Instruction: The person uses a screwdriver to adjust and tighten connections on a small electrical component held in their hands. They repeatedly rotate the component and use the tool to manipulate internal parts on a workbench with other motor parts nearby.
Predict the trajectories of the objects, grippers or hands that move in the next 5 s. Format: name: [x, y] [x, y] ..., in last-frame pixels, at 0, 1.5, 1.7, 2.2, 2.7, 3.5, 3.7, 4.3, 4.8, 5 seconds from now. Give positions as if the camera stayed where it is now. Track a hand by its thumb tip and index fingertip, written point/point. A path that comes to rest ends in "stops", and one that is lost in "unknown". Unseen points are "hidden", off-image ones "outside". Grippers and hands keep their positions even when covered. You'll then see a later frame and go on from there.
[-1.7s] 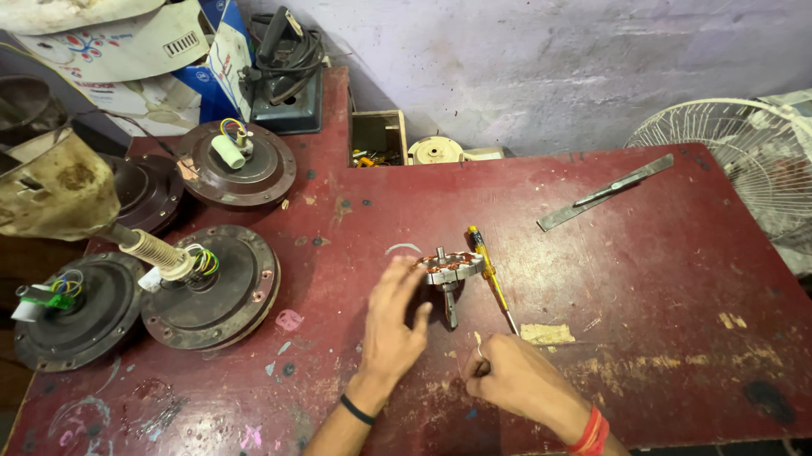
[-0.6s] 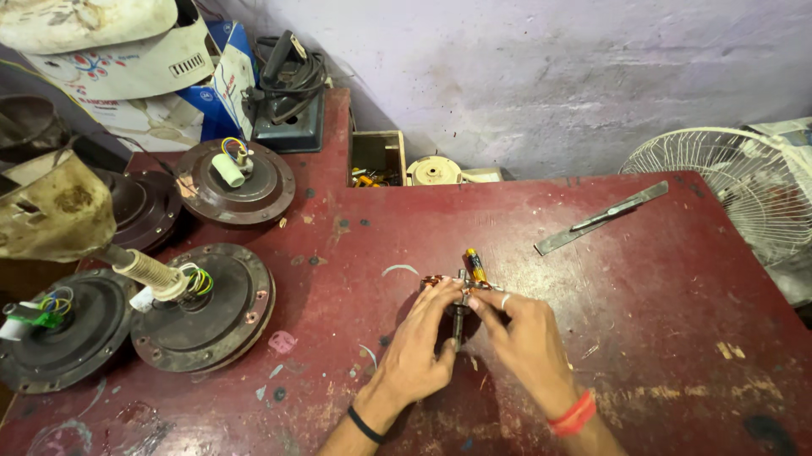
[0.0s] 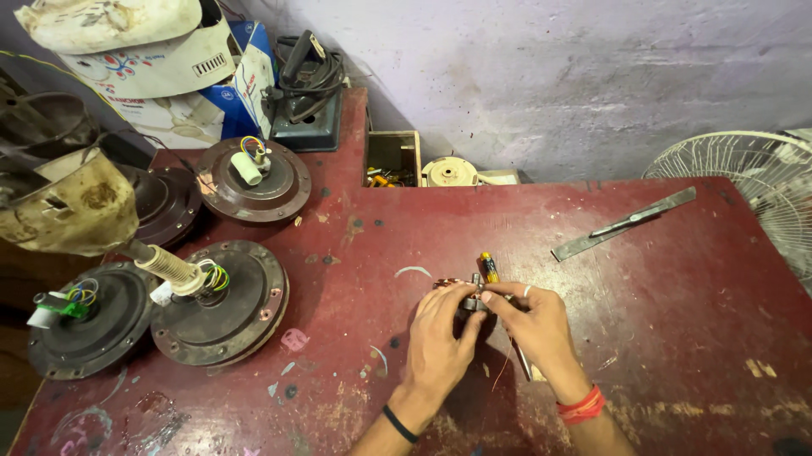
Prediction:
small motor stator with copper windings and metal shaft: [472, 296] [491, 304] [492, 305] [488, 300] [480, 296] [481, 296] [480, 296] [482, 296] stops
left hand: [481, 315]/[471, 287] [485, 325]/[494, 295] [486, 325]/[494, 292] [483, 315]/[492, 291] [473, 312]/[478, 288] [473, 311]/[480, 293] [474, 311]/[482, 291] [482, 310]/[485, 290] [495, 317]/[493, 294] [496, 316]/[492, 294]
right hand: [488, 296]/[487, 288] [501, 322]/[504, 320] [502, 331]/[503, 326] [498, 329]/[498, 324] [486, 325]/[486, 322] [480, 362]/[484, 361] [477, 382]/[478, 375] [506, 328]/[508, 326] [473, 364]/[472, 357] [466, 396]/[473, 384]

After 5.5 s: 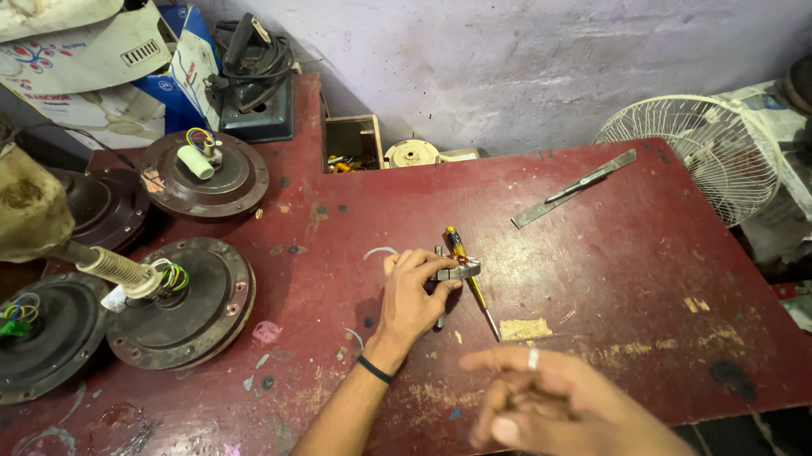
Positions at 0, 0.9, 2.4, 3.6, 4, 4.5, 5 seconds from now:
left hand: [459, 284]/[455, 265] [433, 314]/[453, 285] [445, 284]/[443, 261] [439, 283]/[439, 258] [446, 282]/[446, 262] stops
right hand: [501, 436]/[471, 384] [448, 312]/[451, 306] [456, 256]/[462, 253] [451, 310]/[454, 315] [454, 338]/[457, 339] [462, 422]/[457, 420] [476, 336]/[486, 323]

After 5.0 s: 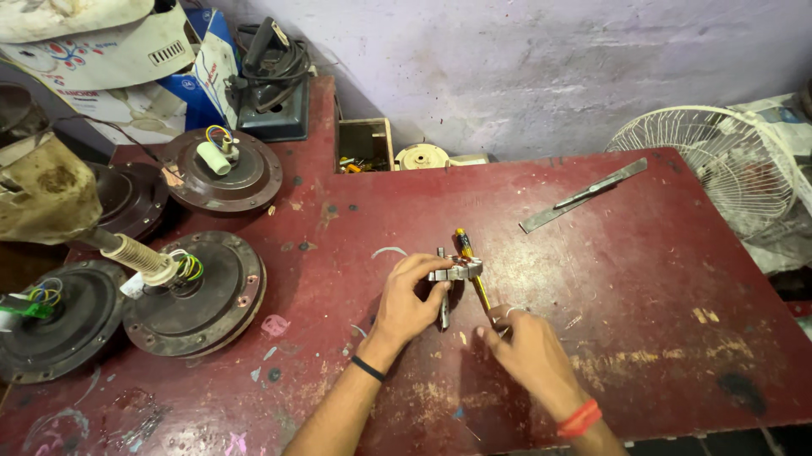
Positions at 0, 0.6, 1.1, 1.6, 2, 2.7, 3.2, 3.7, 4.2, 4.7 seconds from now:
left hand: [447, 286]/[449, 262] [448, 284]/[451, 264] [455, 283]/[457, 260] [432, 314]/[462, 285] [446, 321]/[455, 310] [449, 307]/[443, 262] [446, 296]/[452, 260] [445, 284]/[447, 259] [434, 283]/[443, 250] [445, 282]/[446, 255]
right hand: [480, 336]/[490, 324] [455, 303]/[449, 304] [455, 403]/[461, 402] [449, 316]/[447, 309] [458, 330]/[456, 341] [458, 264]/[461, 255] [464, 256]/[469, 249] [469, 286]/[475, 277] [462, 284]/[465, 278] [462, 301]/[463, 295]

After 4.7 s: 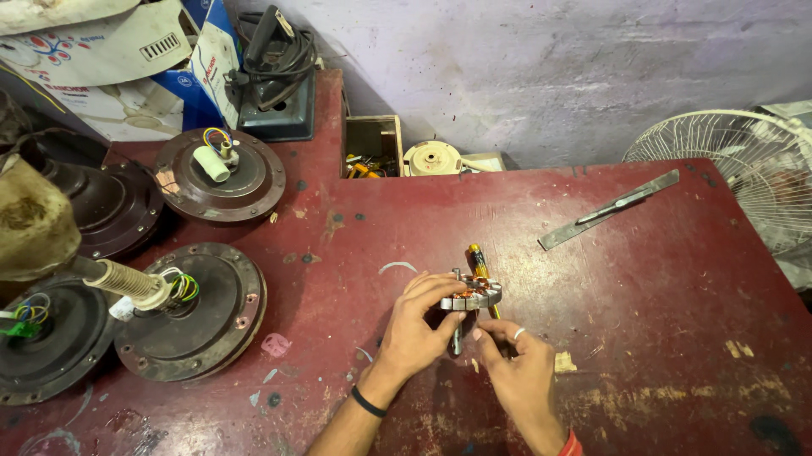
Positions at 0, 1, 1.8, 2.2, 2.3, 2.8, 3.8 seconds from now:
left hand: [462, 316]/[463, 287] [471, 315]/[471, 294] [458, 317]/[460, 285] [456, 317]/[458, 293] [455, 316]/[457, 293] [452, 314]/[448, 294] [454, 325]/[449, 287]
right hand: [479, 333]/[479, 326] [469, 370]/[473, 371] [481, 319]/[488, 293] [468, 315]/[469, 291] [467, 315]/[469, 292] [465, 313]/[468, 292] [480, 321]/[492, 307]

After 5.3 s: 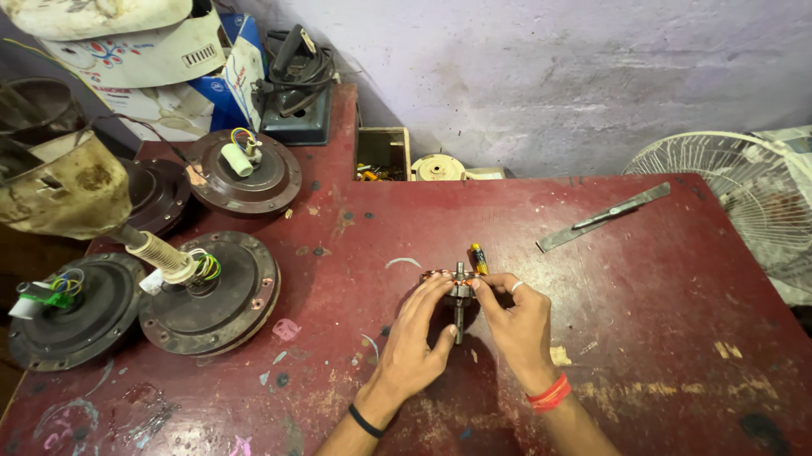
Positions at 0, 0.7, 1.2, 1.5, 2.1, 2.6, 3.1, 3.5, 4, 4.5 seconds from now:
left hand: [449, 331]/[450, 283] [437, 308]/[461, 271] [445, 308]/[463, 267] [461, 304]/[466, 269] [462, 298]/[467, 274] [460, 299]/[466, 278] [463, 301]/[464, 273] [463, 307]/[464, 272] [464, 302]/[464, 277] [472, 298]/[469, 279]
right hand: [478, 283]/[480, 280] [476, 274]/[479, 271] [481, 303]/[484, 294] [482, 307]/[484, 302] [474, 331]/[477, 334] [467, 376]/[469, 374] [482, 451]/[472, 440] [459, 423]/[476, 425] [475, 304]/[469, 308] [475, 388]/[475, 389]

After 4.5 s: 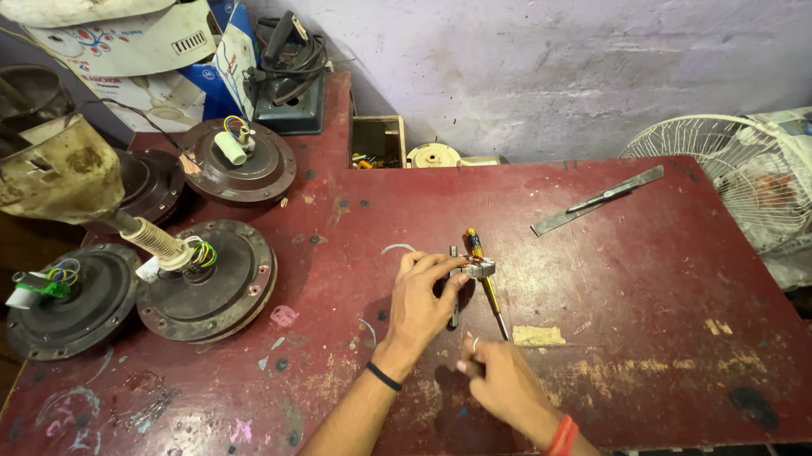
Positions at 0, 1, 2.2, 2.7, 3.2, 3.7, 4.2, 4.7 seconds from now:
left hand: [466, 277]/[462, 259] [451, 282]/[456, 252] [446, 308]/[456, 266] [449, 302]/[463, 261] [449, 290]/[461, 250] [450, 285]/[468, 252] [469, 275]/[467, 250] [470, 277]/[465, 253]
right hand: [469, 366]/[469, 368] [459, 294]/[462, 283] [475, 269]/[477, 265] [475, 257]/[479, 255] [479, 271]/[485, 268] [478, 284]/[481, 280] [482, 287]/[482, 283] [486, 284]/[488, 279]

